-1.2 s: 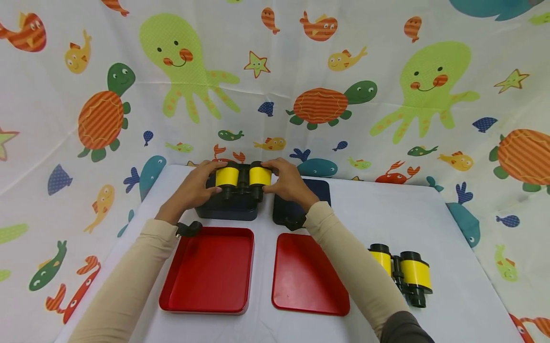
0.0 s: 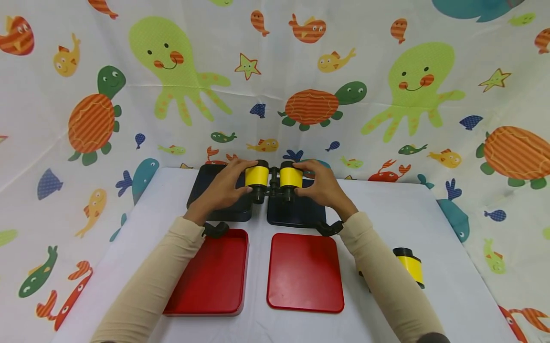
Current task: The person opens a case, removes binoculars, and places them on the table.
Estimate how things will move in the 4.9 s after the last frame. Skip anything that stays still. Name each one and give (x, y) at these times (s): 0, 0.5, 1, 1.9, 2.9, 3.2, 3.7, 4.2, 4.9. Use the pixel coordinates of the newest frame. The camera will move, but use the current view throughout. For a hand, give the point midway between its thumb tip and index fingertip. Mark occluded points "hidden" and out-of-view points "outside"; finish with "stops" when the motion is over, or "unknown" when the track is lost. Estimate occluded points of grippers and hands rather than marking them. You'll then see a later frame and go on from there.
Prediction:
yellow and black binoculars: (273, 179) (287, 180) (296, 181) (308, 183) (324, 185) (331, 187) (339, 191) (346, 196) (355, 202)
left hand: (249, 176) (263, 177) (273, 177) (284, 178) (302, 180) (309, 181) (318, 185) (324, 190) (335, 197)
right hand: (289, 178) (302, 178) (313, 180) (326, 181) (343, 183) (350, 185) (358, 190) (364, 195) (374, 203)

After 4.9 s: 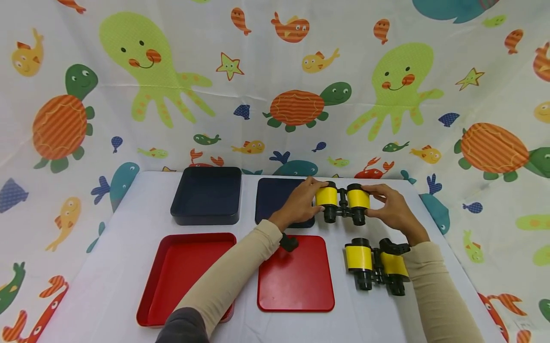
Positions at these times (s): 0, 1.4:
yellow and black binoculars: (342, 201) (353, 208)
left hand: (323, 196) (336, 202)

